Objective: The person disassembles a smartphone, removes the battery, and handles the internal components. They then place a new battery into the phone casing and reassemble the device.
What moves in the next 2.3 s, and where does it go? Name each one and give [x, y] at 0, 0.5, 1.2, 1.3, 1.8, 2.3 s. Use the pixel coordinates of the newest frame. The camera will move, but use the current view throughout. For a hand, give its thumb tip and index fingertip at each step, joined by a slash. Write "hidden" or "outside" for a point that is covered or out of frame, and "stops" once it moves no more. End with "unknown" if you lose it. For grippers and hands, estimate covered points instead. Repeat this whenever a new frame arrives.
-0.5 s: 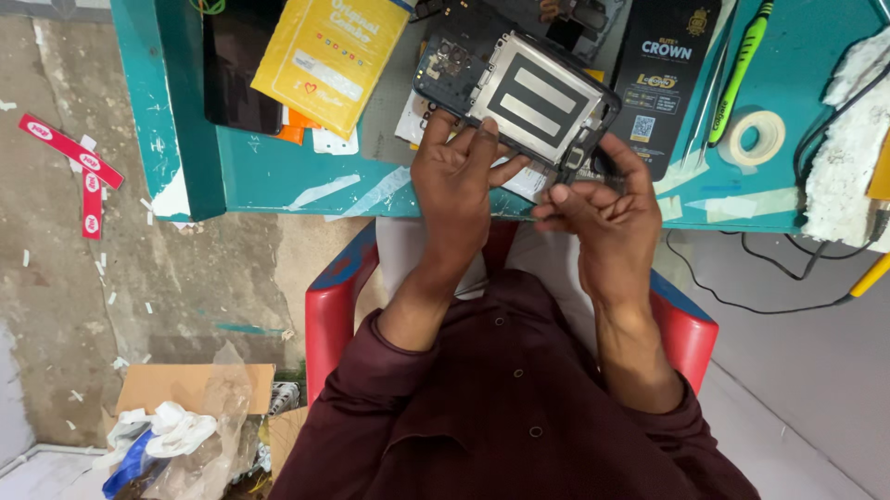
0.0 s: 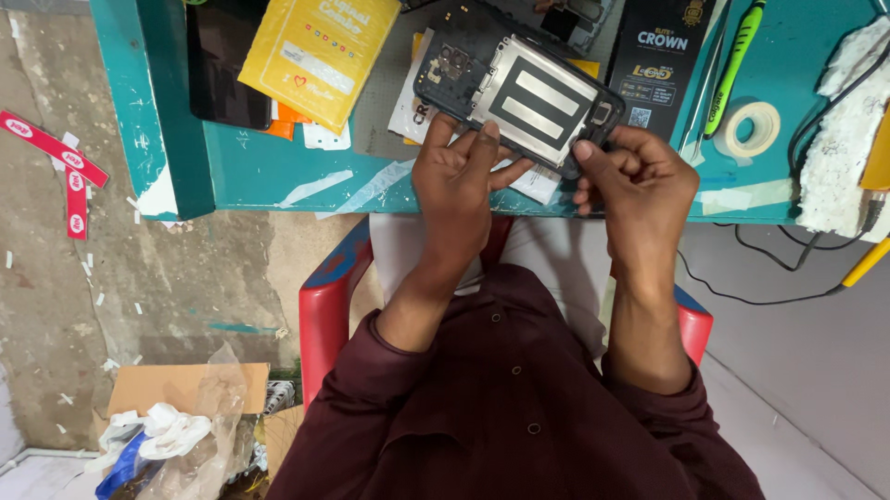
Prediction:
opened black smartphone body with silver battery bay: [517, 87] [518, 92] [511, 89] [508, 86] [504, 80] [500, 80]
left hand: [492, 127]/[491, 100] [494, 133]/[490, 106] [519, 150]/[499, 105] [542, 161]/[518, 115] [542, 162]/[526, 131] [547, 156]/[532, 120]
right hand: [583, 146]/[599, 131] [605, 118]/[605, 112] [598, 123]/[598, 112] [593, 126]/[594, 115] [591, 135]/[588, 120] [581, 138]/[579, 118]

